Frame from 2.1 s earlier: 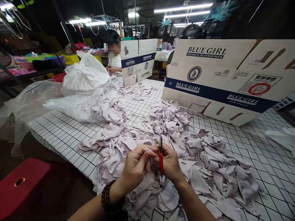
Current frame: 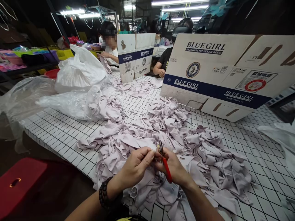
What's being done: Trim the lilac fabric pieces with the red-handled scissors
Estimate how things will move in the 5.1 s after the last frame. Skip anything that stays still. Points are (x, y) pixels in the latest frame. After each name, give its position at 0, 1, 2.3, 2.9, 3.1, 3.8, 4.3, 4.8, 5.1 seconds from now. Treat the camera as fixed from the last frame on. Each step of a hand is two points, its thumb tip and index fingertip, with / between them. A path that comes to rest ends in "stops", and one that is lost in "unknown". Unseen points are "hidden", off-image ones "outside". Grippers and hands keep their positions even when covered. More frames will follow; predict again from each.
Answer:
red and yellow handled scissors: (164, 161) (183, 157) (170, 160) (169, 159) (166, 158) (171, 171) stops
lilac fabric piece: (153, 165) (124, 82) hidden hidden hidden hidden hidden hidden hidden
lilac fabric piece: hidden hidden (152, 149) (151, 145) (152, 142) (150, 142) stops
left hand: (154, 154)/(158, 155) (141, 96)/(141, 99) (159, 169)/(160, 174) (155, 162)/(158, 167) (153, 158)/(158, 164) (156, 157)/(154, 167) stops
right hand: (153, 165)/(159, 157) (169, 154)/(174, 166) (156, 159)/(163, 160) (154, 158)/(161, 159) (152, 158)/(159, 158) (165, 171)/(172, 172) (164, 170)/(173, 173) (163, 170)/(174, 175) (164, 171)/(176, 176)

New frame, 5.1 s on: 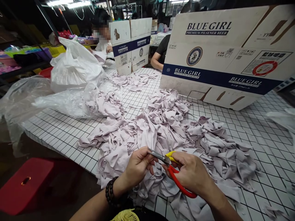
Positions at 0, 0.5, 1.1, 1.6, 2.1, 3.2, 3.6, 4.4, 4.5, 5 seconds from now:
red and yellow handled scissors: (171, 166) (174, 158) (190, 152) (175, 159) (172, 163) (178, 146) (179, 147) (179, 164) stops
lilac fabric piece: (147, 136) (148, 138) (160, 138) (155, 145) (154, 144) (148, 138) (159, 147) (160, 142) (160, 143) (158, 144)
left hand: (155, 154)/(156, 162) (159, 158)/(161, 167) (137, 127)/(143, 124) (146, 125)/(149, 125) (155, 124)/(162, 124) (165, 146)/(166, 151) (162, 146)/(162, 153) (161, 146)/(163, 156) (160, 147)/(162, 156) (160, 148)/(160, 157)
right hand: (165, 165)/(178, 170) (168, 150)/(167, 162) (175, 149)/(179, 149) (160, 159)/(165, 158) (158, 163)/(165, 163) (163, 150)/(169, 146) (161, 143)/(170, 144) (168, 163)/(179, 164) (168, 162)/(178, 164) (168, 161)/(179, 167)

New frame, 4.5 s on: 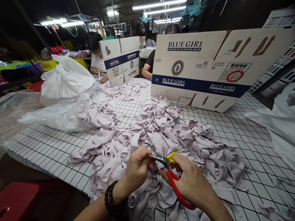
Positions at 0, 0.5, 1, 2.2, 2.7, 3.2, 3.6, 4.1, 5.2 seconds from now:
red and yellow handled scissors: (171, 170) (170, 172) (171, 173) (178, 157) (182, 157) (184, 157) (179, 161) (167, 163) (199, 148)
lilac fabric piece: (151, 150) (150, 152) (149, 153) (146, 171) hidden hidden hidden hidden hidden
lilac fabric piece: hidden hidden hidden hidden hidden hidden (147, 125) (144, 154) (161, 147)
left hand: (152, 154)/(154, 164) (151, 156)/(152, 165) (152, 155)/(152, 166) (141, 180)/(140, 190) unknown
right hand: (161, 170)/(171, 171) (161, 169)/(172, 173) (163, 171)/(177, 178) (158, 163)/(164, 164) unknown

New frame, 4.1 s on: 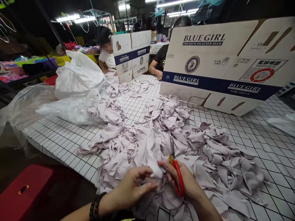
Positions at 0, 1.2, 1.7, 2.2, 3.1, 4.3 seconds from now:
red and yellow handled scissors: (175, 166) (215, 154) (280, 127) (206, 144) (173, 181) (181, 177)
lilac fabric piece: (151, 153) (171, 148) (193, 127) (163, 150) (159, 158) (160, 158)
left hand: (156, 186)/(154, 180) (148, 118)/(147, 115) (151, 108)/(154, 107) (153, 190)/(158, 179) (153, 216)/(161, 213) (167, 188)/(165, 193)
right hand: (162, 160)/(165, 169) (192, 156)/(200, 152) (233, 125)/(246, 124) (196, 145)/(199, 143) (159, 179)/(163, 179) (165, 173)/(174, 174)

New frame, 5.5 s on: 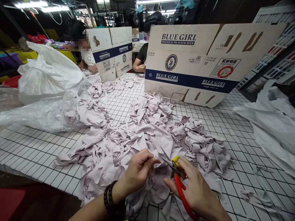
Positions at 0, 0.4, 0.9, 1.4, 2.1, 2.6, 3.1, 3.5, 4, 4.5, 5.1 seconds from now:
red and yellow handled scissors: (176, 174) (172, 178) (172, 178) (172, 178) (171, 177) (171, 177) (179, 173) (176, 164) (184, 171) (187, 154) (191, 149)
lilac fabric piece: (156, 144) (155, 143) (154, 143) (154, 142) (153, 142) (153, 142) (155, 144) (153, 148) (156, 149) (149, 159) (154, 160)
left hand: (155, 158)/(157, 166) (154, 162)/(156, 168) (155, 164)/(156, 173) (154, 164)/(157, 172) (154, 162)/(156, 171) (155, 162)/(158, 171) (154, 162)/(157, 169) (154, 178)/(159, 176) (135, 139)/(138, 140) (133, 176)/(138, 180) (157, 192)/(160, 198)
right hand: (167, 178)/(173, 172) (164, 179)/(171, 177) (166, 178)/(173, 178) (163, 178)/(174, 180) (163, 176)/(174, 181) (163, 175)/(174, 181) (166, 170)/(175, 182) (161, 163)/(164, 163) (166, 169)/(171, 167) (167, 151)/(175, 152) (172, 148)/(180, 148)

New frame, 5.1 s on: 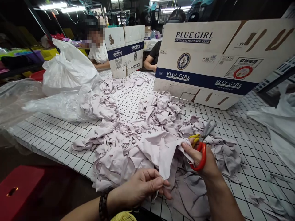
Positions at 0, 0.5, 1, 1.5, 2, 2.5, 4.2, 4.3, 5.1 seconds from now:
red and yellow handled scissors: (200, 146) (186, 166) (192, 163) (182, 172) (181, 174) (181, 175) hidden (183, 148) (163, 145)
lilac fabric piece: (162, 152) (163, 151) (166, 148) (167, 146) (166, 146) (166, 146) (101, 76) hidden hidden
left hand: (165, 179)/(167, 185) (173, 161)/(176, 169) (169, 157)/(170, 167) (165, 156)/(167, 162) (164, 157)/(166, 167) (167, 157)/(166, 168) (125, 85)/(123, 88) (134, 114)/(132, 111) (156, 164)/(165, 166)
right hand: (181, 143)/(188, 145) (169, 162)/(176, 162) (175, 159)/(179, 158) (174, 170)/(185, 173) (173, 171)/(183, 174) (173, 172)/(184, 179) unknown

